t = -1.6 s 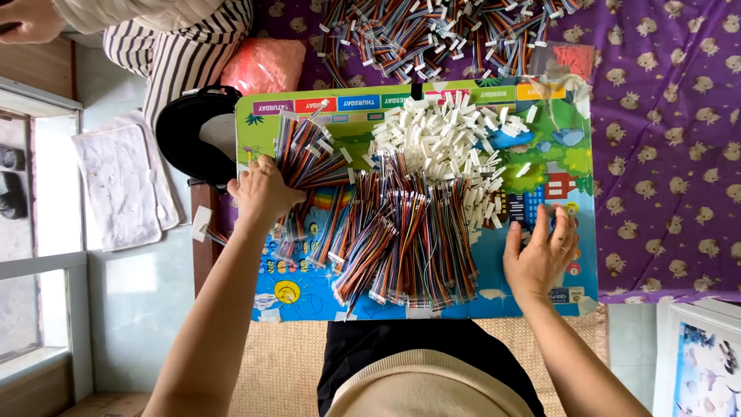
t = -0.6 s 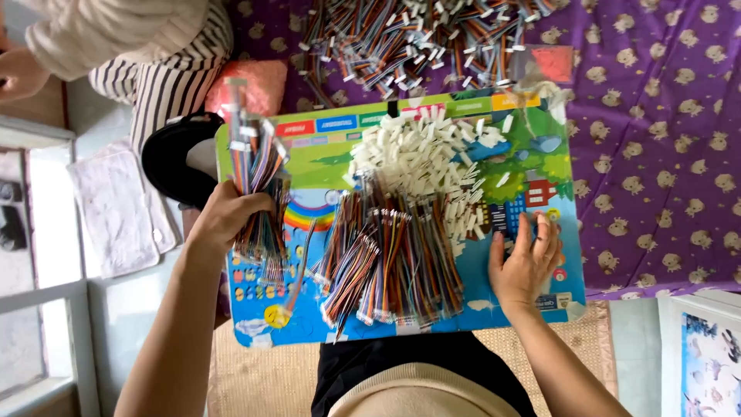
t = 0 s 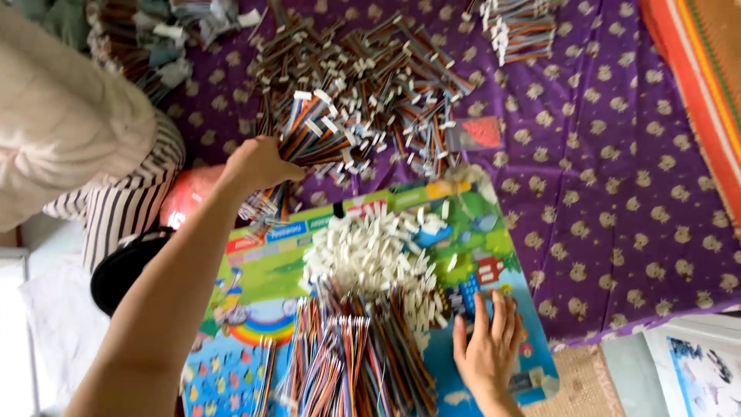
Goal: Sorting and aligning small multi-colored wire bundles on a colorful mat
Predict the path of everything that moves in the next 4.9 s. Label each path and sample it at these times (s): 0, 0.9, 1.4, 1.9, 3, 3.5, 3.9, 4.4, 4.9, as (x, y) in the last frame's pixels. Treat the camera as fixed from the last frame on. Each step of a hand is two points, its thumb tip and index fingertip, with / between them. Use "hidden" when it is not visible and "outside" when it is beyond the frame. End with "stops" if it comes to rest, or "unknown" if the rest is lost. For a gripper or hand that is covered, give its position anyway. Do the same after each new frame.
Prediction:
thin multicolored wire strip: (265, 375) (265, 375) (291, 375) hidden hidden hidden hidden hidden hidden
left hand: (300, 174)/(275, 158) (253, 374)/(237, 359) (282, 385)/(282, 388) (309, 378)/(296, 361) (332, 362)/(306, 345) (306, 354)/(308, 365) (294, 378)/(279, 362) (229, 383)/(198, 368) (231, 390)/(200, 374)
right hand: (459, 318)/(476, 294) (462, 316)/(480, 291) (464, 320)/(482, 297) (468, 311)/(480, 291) (472, 315)/(483, 294) (461, 320)/(479, 296) (453, 325)/(479, 301) (451, 336)/(472, 306) (448, 315)/(475, 283)

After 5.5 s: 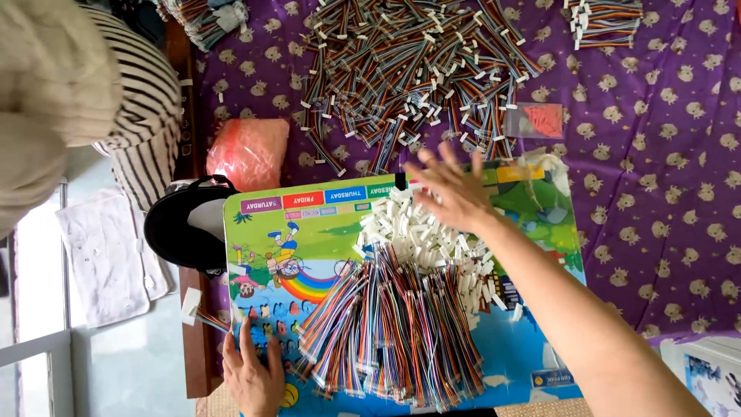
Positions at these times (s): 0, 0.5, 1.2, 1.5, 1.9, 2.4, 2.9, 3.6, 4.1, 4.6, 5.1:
pile of white connectors: (426, 235) (438, 237) (419, 241) (426, 262) stops
handful of white connectors: hidden hidden (470, 241) (492, 217) (499, 271) (492, 310) (429, 414) outside (406, 406) (395, 392) (384, 379)
multicolored wire ribbon: hidden hidden hidden hidden (341, 331) (326, 319) (385, 317) (344, 368) outside outside outside
left hand: (272, 339)/(246, 319) (276, 336)/(249, 317) (277, 332)/(247, 316) (338, 346)/(324, 339) (354, 354)/(351, 354) (301, 327)/(297, 309) (372, 412)/(362, 340) (330, 336)/(350, 320) (360, 413)/outside outside outside
right hand: (415, 195)/(404, 161) (475, 190)/(469, 167) (442, 226)/(449, 223) (487, 191)/(482, 200) (506, 237)/(493, 232) (481, 262)/(466, 261) (400, 392)/(394, 394) outside (353, 372)/(352, 375) (331, 381)/(320, 377) (353, 351)/(343, 357)

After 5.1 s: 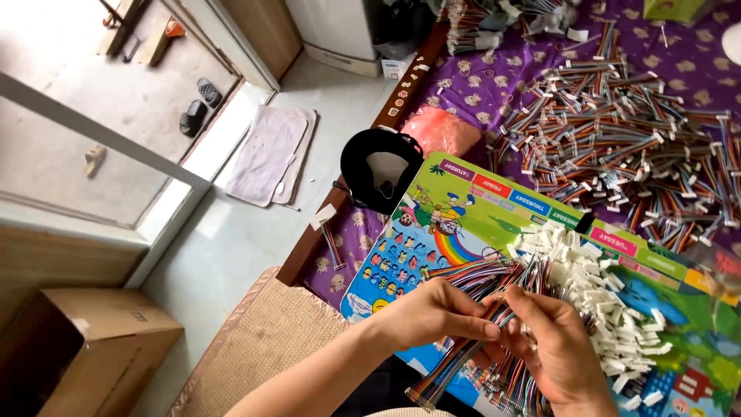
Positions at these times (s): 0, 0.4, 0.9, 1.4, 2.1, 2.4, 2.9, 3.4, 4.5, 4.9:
handful of white connectors: (523, 332) (519, 332) (542, 337) (557, 338) hidden hidden hidden hidden (505, 382) hidden
multicolored wire ribbon: (457, 357) (454, 362) (475, 343) (489, 338) (489, 345) (488, 343) (477, 361) (470, 310) (466, 301) (476, 346)
left hand: (497, 335)/(499, 345) (496, 341)/(458, 351) outside outside (530, 320)/(522, 331) (531, 322)/(540, 331) (537, 336)/(541, 350) (497, 271)/(504, 281) (473, 259)/(488, 264) (510, 324)/(506, 338)
right hand: (513, 294)/(492, 297) (500, 293)/(485, 299) (524, 288)/(511, 295) (537, 284)/(524, 289) (541, 276)/(536, 282) (539, 290)/(532, 289) (536, 303)/(519, 300) (471, 363)/(455, 356) (462, 364)/(461, 381) (511, 296)/(499, 293)

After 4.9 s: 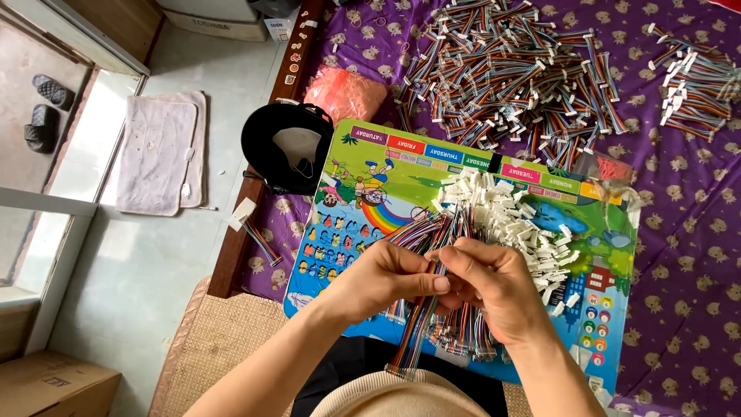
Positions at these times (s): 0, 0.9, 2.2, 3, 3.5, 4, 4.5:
handful of white connectors: hidden hidden (478, 282) (497, 319) (503, 320) (506, 321) (499, 307)
multicolored wire ribbon: (421, 315) (412, 320) (400, 290) (406, 304) (395, 303) stops
left hand: (447, 287)/(446, 300) (438, 286)/(447, 292) (433, 266)/(440, 272) (455, 308)/(453, 319) (445, 303)/(443, 310) (441, 307)/(435, 318) (442, 302)/(435, 312)
right hand: (444, 256)/(433, 255) (430, 261)/(424, 262) (472, 259)/(451, 247) (463, 293)/(448, 280) (464, 294)/(452, 281) (462, 299)/(450, 285) (455, 297)/(450, 288)

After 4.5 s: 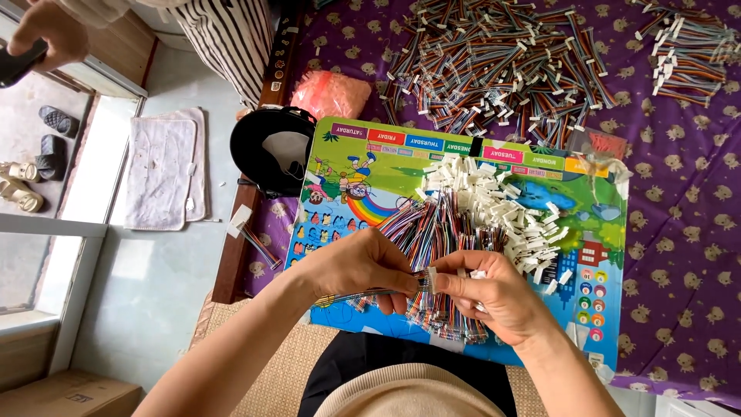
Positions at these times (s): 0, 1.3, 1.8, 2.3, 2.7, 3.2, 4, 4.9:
handful of white connectors: (478, 290) (464, 291) (492, 287) (488, 295) (459, 308) (442, 320) hidden hidden
multicolored wire ribbon: (370, 293) (358, 279) (330, 236) (332, 215) stops
multicolored wire ribbon: hidden hidden hidden hidden (378, 243) (402, 263) (414, 241) (428, 239)
left hand: (416, 288)/(412, 299) (412, 271)/(403, 285) (376, 218)/(378, 228) (372, 257)/(362, 253) (368, 259)/(362, 260) (419, 260)/(410, 256) (436, 261)/(436, 263) (427, 230)/(437, 235)
right hand: (434, 284)/(430, 275) (428, 276)/(424, 267) (481, 237)/(466, 245) (473, 254)/(455, 248) (435, 270)/(418, 269) (409, 288)/(404, 291) (422, 296)/(430, 308) (434, 299)/(446, 317)

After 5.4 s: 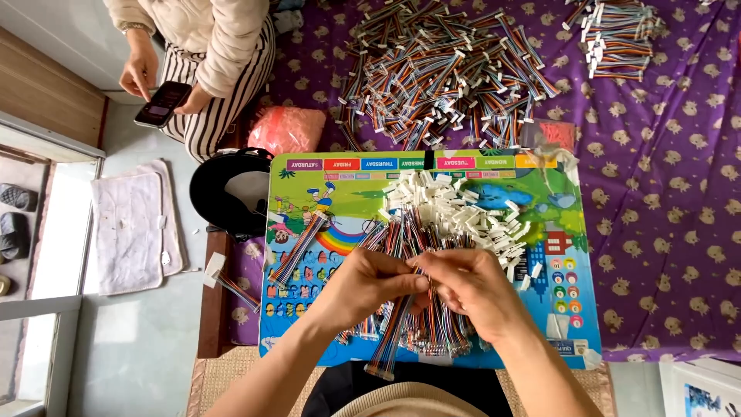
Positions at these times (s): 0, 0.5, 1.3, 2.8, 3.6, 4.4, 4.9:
handful of white connectors: hidden (453, 312) (451, 308) (453, 322) hidden (442, 323) hidden
multicolored wire ribbon: (396, 320) (393, 324) (393, 321) (385, 329) (382, 323) (377, 331) (376, 320)
left hand: (426, 285)/(430, 297) (428, 292)/(423, 302) (421, 286)/(423, 295) (414, 297)/(414, 307) (413, 293)/(413, 306) (410, 297)/(404, 313) (408, 288)/(412, 302)
right hand: (423, 265)/(409, 268) (419, 262)/(414, 281) (419, 259)/(439, 288) (418, 276)/(423, 295) (408, 264)/(427, 300) (416, 272)/(429, 312) (409, 268)/(398, 270)

